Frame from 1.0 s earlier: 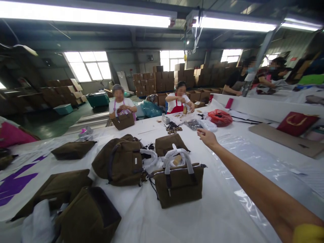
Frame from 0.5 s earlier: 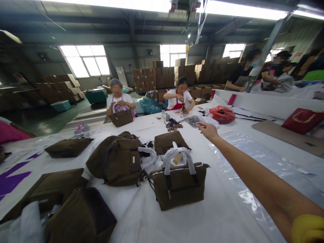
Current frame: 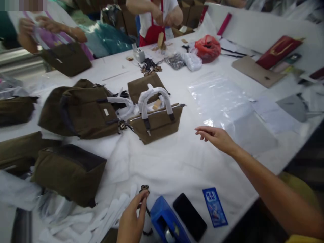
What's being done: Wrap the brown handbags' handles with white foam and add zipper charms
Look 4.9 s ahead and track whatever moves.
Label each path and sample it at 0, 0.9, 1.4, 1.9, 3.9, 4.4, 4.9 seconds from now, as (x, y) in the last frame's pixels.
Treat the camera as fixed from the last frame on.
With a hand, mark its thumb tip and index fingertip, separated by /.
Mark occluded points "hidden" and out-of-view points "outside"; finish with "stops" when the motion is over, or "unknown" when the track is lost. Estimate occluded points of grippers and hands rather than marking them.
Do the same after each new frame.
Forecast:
bundle of brown paper hang tags: (161, 41) (161, 41) (177, 80) (198, 89) (179, 185) (180, 219) (180, 219)
hang tag with barcode label: hidden hidden hidden hidden (195, 196) (198, 195) outside
right hand: (200, 132)/(196, 130) (189, 66)/(190, 63) (175, 63)/(176, 64) (199, 66)/(195, 73) (187, 186)/(190, 181) (194, 190)/(194, 184) outside

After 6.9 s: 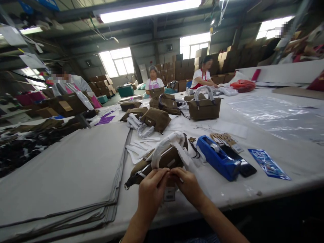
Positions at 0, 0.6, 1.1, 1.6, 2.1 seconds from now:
hang tag with barcode label: (170, 192) (171, 190) (167, 181) stops
right hand: (171, 175)/(169, 176) (170, 172)/(171, 169) (169, 173)/(171, 168) (170, 172)/(171, 169) (169, 173)/(169, 172)

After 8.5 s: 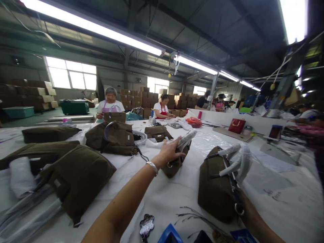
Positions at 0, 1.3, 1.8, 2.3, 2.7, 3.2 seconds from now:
brown handbag with wrapped handles: (219, 187) (184, 155) (188, 156) stops
brown handbag with wrapped handles: (175, 159) (164, 159) stops
brown handbag with wrapped handles: (81, 179) (81, 179) (85, 178) (83, 164) outside hidden
left hand: (182, 152)/(180, 137) (176, 147)/(173, 138) (85, 173)/(76, 160) (44, 185)/(47, 176) outside unknown
right hand: (232, 185)/(227, 185) (189, 162)/(189, 158) unknown

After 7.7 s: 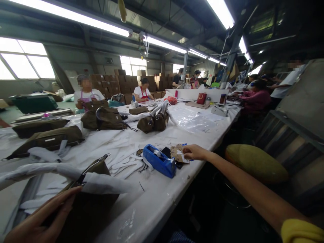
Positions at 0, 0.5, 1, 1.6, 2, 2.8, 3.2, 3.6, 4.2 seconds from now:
brown handbag with wrapped handles: hidden (48, 239) outside outside outside outside stops
hang tag with barcode label: (183, 151) (174, 143) outside outside outside outside outside outside outside
right hand: (182, 155)/(183, 154) (162, 136)/(162, 135) outside outside outside outside outside/(39, 232) outside outside

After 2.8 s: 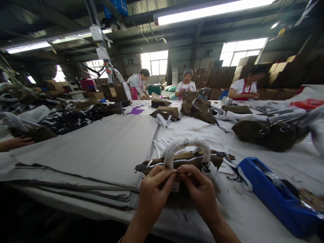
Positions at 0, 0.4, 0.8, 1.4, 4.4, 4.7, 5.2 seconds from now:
bundle of brown paper hang tags: (319, 206) (319, 206) (319, 206) (319, 206) (319, 206) (323, 215) outside
hang tag with barcode label: (176, 185) (178, 183) (178, 186) (178, 186) outside stops
left hand: (173, 176)/(177, 172) (172, 177)/(176, 176) (171, 178)/(176, 179) (170, 179)/(175, 179) (263, 159)/(263, 158) (241, 163)/(241, 165) (283, 214)/(322, 209)
right hand: (182, 174)/(180, 173) (181, 173)/(183, 163) (183, 176)/(179, 170) (183, 177)/(177, 172) unknown

